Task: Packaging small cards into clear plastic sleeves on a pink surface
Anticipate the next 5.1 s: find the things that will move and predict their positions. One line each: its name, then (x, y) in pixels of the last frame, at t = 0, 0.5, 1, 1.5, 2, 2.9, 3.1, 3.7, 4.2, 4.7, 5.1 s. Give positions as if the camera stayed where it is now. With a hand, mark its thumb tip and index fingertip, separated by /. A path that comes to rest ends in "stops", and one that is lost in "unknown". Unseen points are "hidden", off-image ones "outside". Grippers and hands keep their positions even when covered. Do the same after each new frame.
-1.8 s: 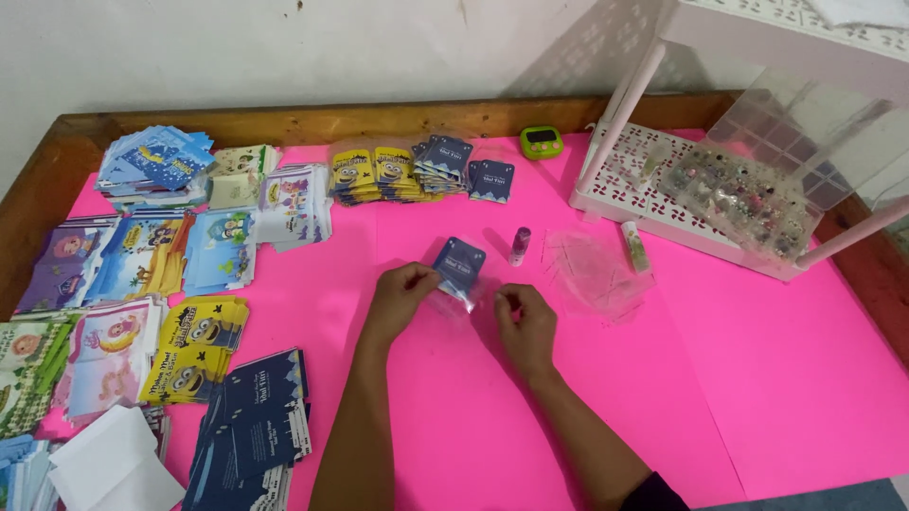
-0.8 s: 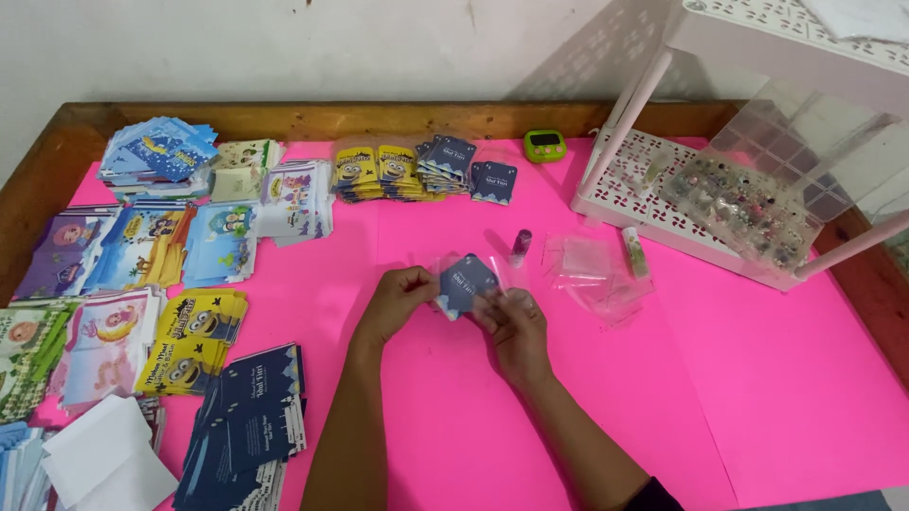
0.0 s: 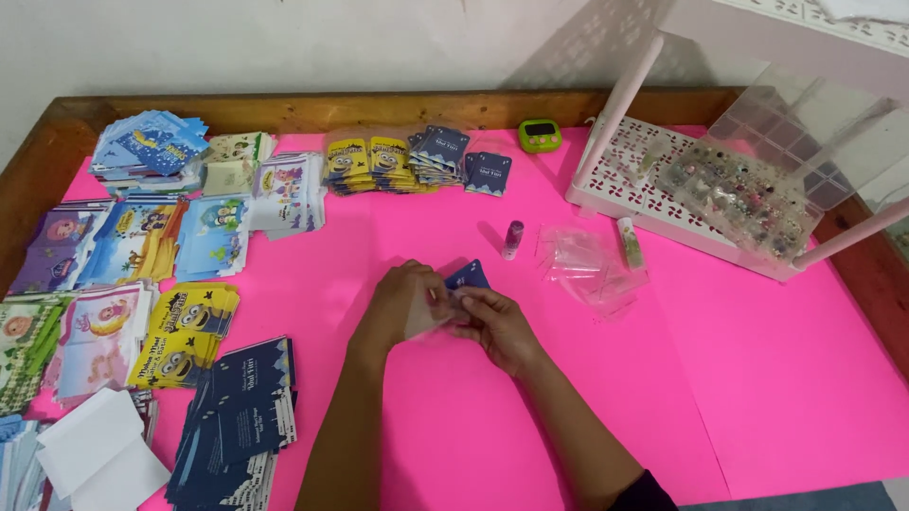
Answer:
navy blue Idul Fitri card envelope: (466, 284) (468, 276) (477, 281) (483, 276) (455, 265) (440, 261) (435, 258) (450, 269) (451, 276) (445, 276) (442, 274)
clear plastic sleeve: (429, 308) (430, 311) (460, 310) (473, 350) (465, 343) (469, 340) (468, 332) (463, 339) (468, 334) stops
left hand: (445, 308)/(438, 306) (450, 301)/(444, 298) (451, 300)/(470, 272) (462, 295)/(464, 269) (452, 289)/(426, 236) (442, 265)/(440, 257) (439, 260)/(436, 253) (454, 272)/(450, 259) (450, 281)/(452, 269) (430, 265)/(430, 254) (423, 265)/(425, 252)
right hand: (465, 300)/(459, 292) (491, 278)/(456, 286) (462, 308)/(462, 292) (467, 303)/(464, 300) (465, 312)/(465, 300) (468, 302)/(469, 287) stops

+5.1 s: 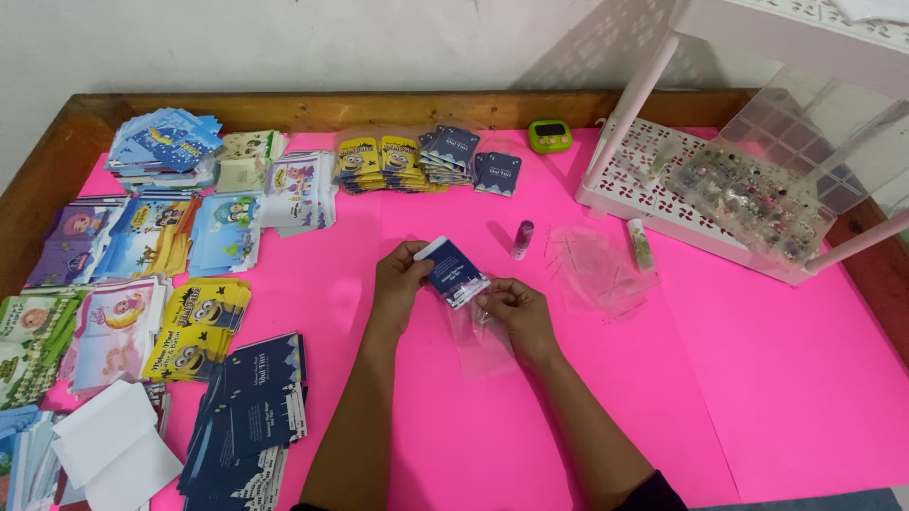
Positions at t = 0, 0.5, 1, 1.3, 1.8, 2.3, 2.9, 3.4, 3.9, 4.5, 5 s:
navy blue Idul Fitri card envelope: (452, 273) (448, 271) (446, 288) (443, 286) (452, 296) (465, 270) (459, 265) (463, 280) (468, 290) (479, 313) (477, 319)
clear plastic sleeve: (480, 335) (496, 347) (507, 349) (500, 352) (485, 346) (486, 330) (487, 329) (483, 324) stops
left hand: (433, 263)/(435, 251) (425, 269)/(422, 267) (424, 280)/(421, 277) (423, 277)/(418, 276) (436, 282)/(430, 282) (450, 277)/(439, 235) (445, 272)/(435, 235) (446, 279)/(449, 238) (456, 275)/(460, 250) (474, 295)/(477, 273) (469, 281)/(467, 275)
right hand: (472, 299)/(481, 286) (488, 306)/(488, 291) (492, 309)/(485, 298) (483, 314)/(478, 303) (480, 316)/(476, 304) (485, 293)/(489, 283) (481, 297)/(487, 284) (483, 294)/(488, 284) (486, 294)/(485, 283) (490, 291)/(493, 273) (485, 292)/(485, 277)

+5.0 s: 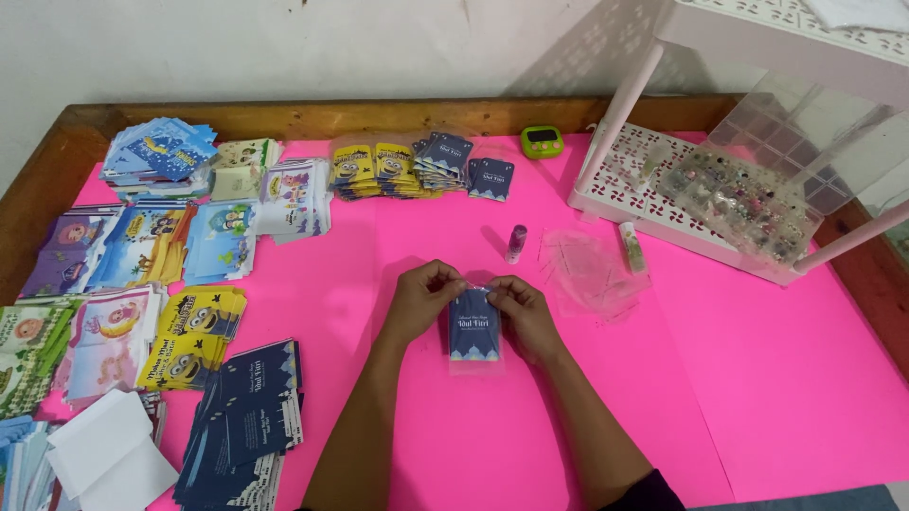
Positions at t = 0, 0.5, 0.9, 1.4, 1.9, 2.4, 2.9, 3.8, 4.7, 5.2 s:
navy blue Idul Fitri card envelope: (473, 324) (470, 316) (470, 301) (472, 307) (473, 312) (454, 313) (460, 302) (449, 288) (436, 287) (439, 284)
clear plastic sleeve: (474, 325) (472, 314) (470, 302) (472, 305) (471, 305) (457, 303) (460, 290) (448, 275) (433, 276) (437, 272)
left hand: (465, 285)/(463, 280) (465, 284)/(465, 278) (461, 280)/(458, 267) (462, 283)/(460, 271) (462, 284)/(458, 274) (447, 276)/(444, 258) (448, 268)/(440, 245) (427, 270)/(423, 251) (415, 255)/(415, 258) (419, 252)/(419, 250)
right hand: (481, 296)/(480, 281) (483, 293)/(480, 275) (471, 305)/(470, 285) (473, 307)/(471, 284) (476, 309)/(474, 284) (477, 298)/(477, 284) (479, 293)/(477, 283) (468, 302)/(468, 291) (452, 309)/(455, 288) (447, 316)/(446, 303)

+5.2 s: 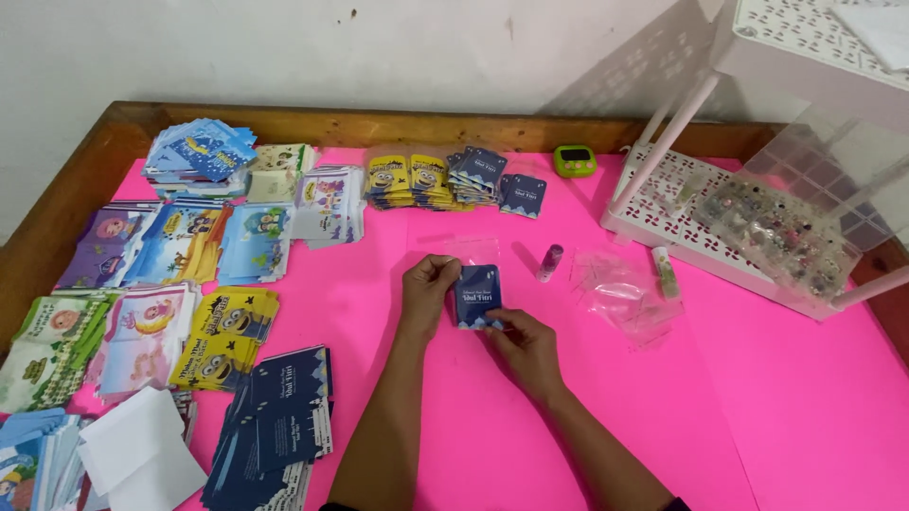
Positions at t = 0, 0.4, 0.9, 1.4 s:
navy blue Idul Fitri card envelope: (477, 297) (586, 185) (539, 202) (533, 201)
clear plastic sleeve: (476, 285) (590, 170) (541, 197) (534, 196)
left hand: (458, 264)/(457, 262) (411, 248)/(433, 240) stops
right hand: (484, 330)/(484, 316) (601, 221)/(595, 213) (551, 217)/(560, 202) (543, 216)/(551, 202)

